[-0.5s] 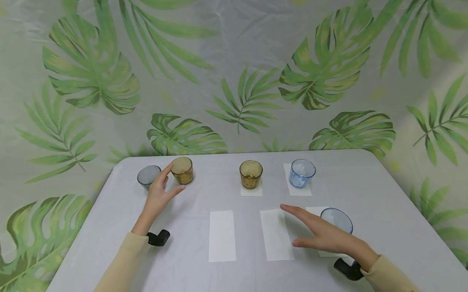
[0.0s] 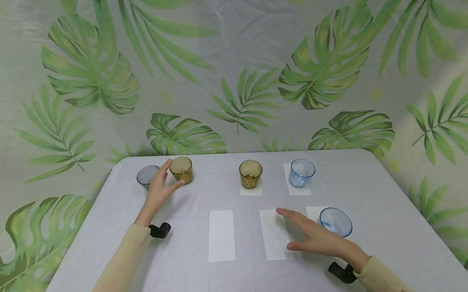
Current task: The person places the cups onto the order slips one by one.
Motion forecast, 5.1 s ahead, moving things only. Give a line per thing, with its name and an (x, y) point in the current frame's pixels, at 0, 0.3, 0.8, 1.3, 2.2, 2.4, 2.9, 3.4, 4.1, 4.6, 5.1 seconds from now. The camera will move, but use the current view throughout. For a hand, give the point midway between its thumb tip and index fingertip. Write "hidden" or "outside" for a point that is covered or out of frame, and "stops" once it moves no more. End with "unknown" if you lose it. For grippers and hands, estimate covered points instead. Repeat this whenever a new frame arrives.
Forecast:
amber glass cup: (181, 170) (181, 170) (181, 170) (182, 170) (187, 172) (189, 173) (197, 178) (209, 186) (224, 195) (238, 201) (253, 208)
left hand: (182, 170) (184, 168) (185, 165) (187, 165) (191, 167) (193, 168) (202, 174) (214, 182) (229, 191) (243, 197) (257, 205)

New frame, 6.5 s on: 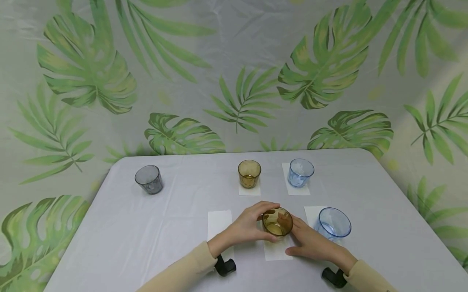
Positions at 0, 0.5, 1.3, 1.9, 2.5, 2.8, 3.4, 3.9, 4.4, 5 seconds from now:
left hand: (281, 221) (282, 223) (282, 223) (254, 208) (211, 193) (198, 191) (164, 179) (147, 175) stops
right hand: (284, 231) (284, 231) (286, 229) (286, 225) (276, 220) (268, 220) (249, 224) (237, 227) (232, 229) (231, 231)

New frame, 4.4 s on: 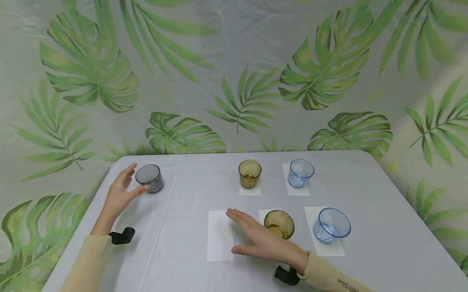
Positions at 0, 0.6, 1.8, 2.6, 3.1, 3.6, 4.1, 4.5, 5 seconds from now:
gray glass cup: (150, 178) (150, 178) (150, 179) (158, 180) (166, 183) (176, 187) (185, 192) (191, 199) (197, 205)
left hand: (147, 174) (149, 175) (151, 173) (160, 175) (169, 178) (179, 183) (187, 189) (194, 195) (200, 201)

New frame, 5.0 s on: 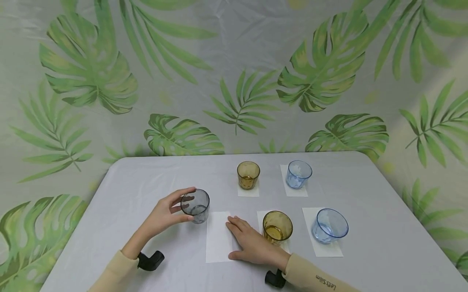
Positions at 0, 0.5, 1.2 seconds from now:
gray glass cup: (196, 206) (204, 214) (213, 224)
left hand: (199, 202) (207, 209) (216, 219)

